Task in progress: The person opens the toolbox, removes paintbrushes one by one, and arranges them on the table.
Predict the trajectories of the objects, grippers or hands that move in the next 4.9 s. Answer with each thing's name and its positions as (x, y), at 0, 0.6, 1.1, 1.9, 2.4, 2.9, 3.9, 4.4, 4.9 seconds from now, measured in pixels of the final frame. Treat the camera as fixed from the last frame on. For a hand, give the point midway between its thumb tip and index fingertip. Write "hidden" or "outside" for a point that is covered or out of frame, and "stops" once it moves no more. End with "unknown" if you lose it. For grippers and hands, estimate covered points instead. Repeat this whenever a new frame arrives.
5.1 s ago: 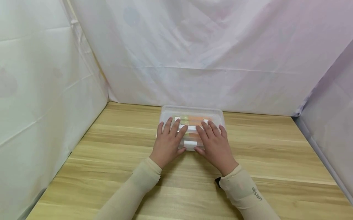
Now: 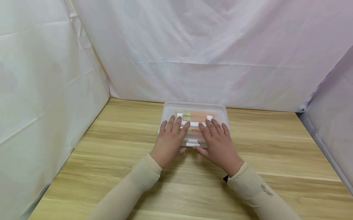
left hand: (188, 138) (184, 134) (184, 135) (181, 136) (179, 130) (172, 128) (173, 122) stops
right hand: (198, 137) (208, 132) (206, 135) (207, 139) (216, 132) (221, 131) stops

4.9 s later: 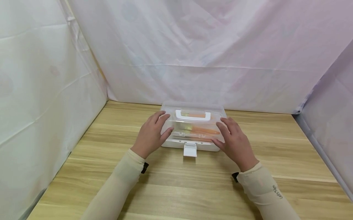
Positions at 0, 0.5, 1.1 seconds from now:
left hand: (171, 122) (167, 129) (160, 138)
right hand: (217, 134) (218, 131) (218, 127)

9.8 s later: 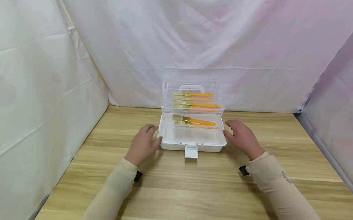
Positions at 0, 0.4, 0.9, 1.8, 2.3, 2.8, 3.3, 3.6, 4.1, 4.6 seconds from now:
clear-lidded white plastic toolbox: (193, 123) (193, 123) (193, 123) (192, 128) (192, 131) stops
left hand: (159, 134) (159, 130) (160, 129) (158, 135) (157, 138) (157, 139) (160, 140) (172, 149) (179, 157) (179, 159)
right hand: (226, 128) (224, 130) (225, 131) (227, 136) (228, 140) stops

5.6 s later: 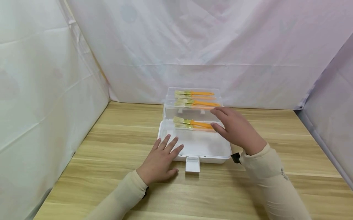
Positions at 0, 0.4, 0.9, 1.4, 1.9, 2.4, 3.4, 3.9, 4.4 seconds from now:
right hand: (213, 119) (206, 117) (203, 117) (200, 119) (198, 121) (197, 123) (199, 123) (201, 123) (202, 120)

